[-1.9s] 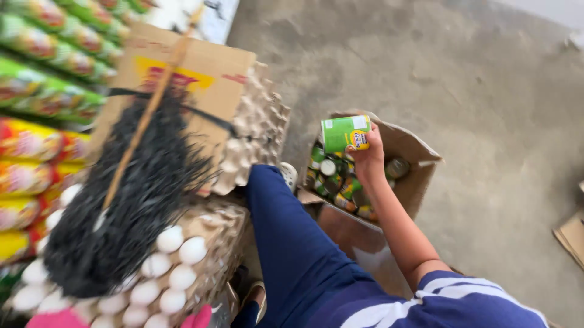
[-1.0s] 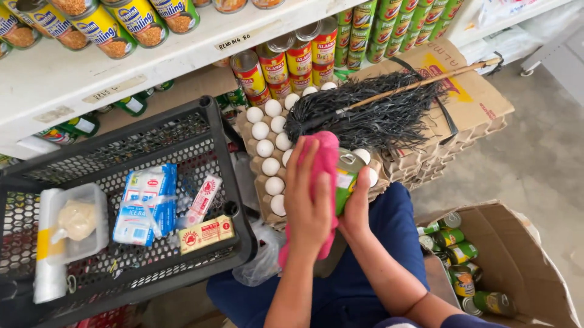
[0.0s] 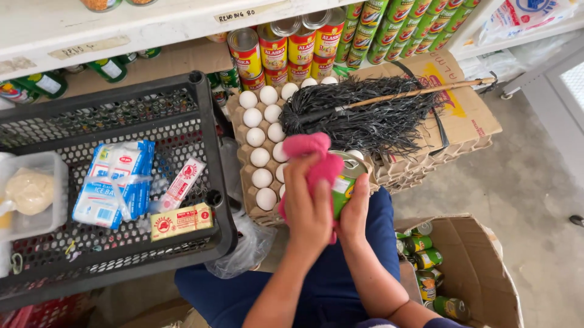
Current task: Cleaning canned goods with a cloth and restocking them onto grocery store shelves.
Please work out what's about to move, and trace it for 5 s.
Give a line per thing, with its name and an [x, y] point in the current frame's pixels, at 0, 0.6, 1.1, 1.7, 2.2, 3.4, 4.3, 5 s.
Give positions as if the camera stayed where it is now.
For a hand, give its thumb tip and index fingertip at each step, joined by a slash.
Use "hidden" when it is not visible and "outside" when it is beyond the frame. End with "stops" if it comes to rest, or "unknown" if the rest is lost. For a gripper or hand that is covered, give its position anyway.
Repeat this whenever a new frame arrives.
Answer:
green and yellow food can: [343, 182] [349, 185] [345, 178] [346, 184] [337, 184] [340, 187] [331, 198] [331, 192]
pink cloth: [313, 173] [309, 189] [301, 201] [314, 190] [311, 200] [313, 199] [305, 216] [309, 212]
left hand: [327, 179]/[320, 159] [327, 178]/[314, 178] [331, 198]/[324, 184] [333, 196]/[320, 180] [337, 210]/[327, 196] [329, 192]/[331, 181] [315, 212]/[314, 200] [328, 216]/[330, 204]
right hand: [368, 177]/[345, 166] [379, 172]/[344, 160] [372, 186]/[346, 167] [366, 190]/[344, 174] [350, 185]/[340, 165] [363, 182]/[336, 171] [359, 181]/[328, 169] [354, 176]/[326, 165]

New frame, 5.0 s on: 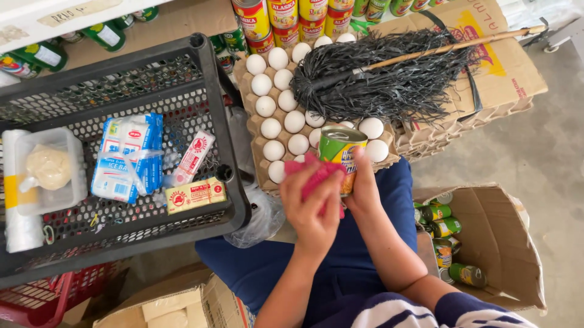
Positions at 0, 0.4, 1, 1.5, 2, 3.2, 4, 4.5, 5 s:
green and yellow food can: [340, 161] [342, 165] [337, 161] [340, 164] [338, 168] [333, 167] [323, 167] [328, 168] [333, 172]
pink cloth: [316, 182] [315, 185] [310, 191] [305, 183] [315, 183] [316, 192] [307, 190] [309, 186] [310, 186]
left hand: [336, 187]/[338, 174] [332, 187]/[329, 173] [342, 200]/[345, 187] [333, 188]/[333, 173] [329, 168]/[324, 158] [309, 158]/[308, 153] [295, 149]/[296, 143] [313, 165]/[308, 158] [311, 165]/[308, 156]
right hand: [366, 144]/[337, 132] [350, 157]/[337, 133] [348, 160]/[331, 133] [360, 158]/[331, 135] [359, 156]/[329, 130] [363, 137]/[327, 125] [336, 161]/[341, 137] [350, 155]/[337, 138] [346, 163]/[333, 139]

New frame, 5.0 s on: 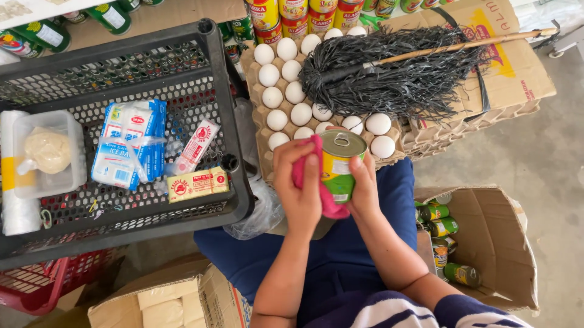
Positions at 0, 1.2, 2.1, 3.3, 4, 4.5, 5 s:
green and yellow food can: [339, 167] [349, 146] [345, 149] [343, 156] [339, 169] [339, 165] [332, 164]
pink cloth: [316, 179] [308, 182] [306, 179] [307, 165] [297, 172] [291, 173] [287, 173]
left hand: [317, 158]/[315, 150] [338, 173]/[332, 167] [327, 172]/[322, 167] [324, 154]/[315, 141] [326, 160]/[324, 154] [328, 170]/[324, 165] [319, 171]/[317, 165]
right hand: [353, 158]/[339, 133] [380, 135]/[338, 130] [377, 139]/[331, 135] [321, 161]/[353, 130] [320, 175]/[331, 141] stops

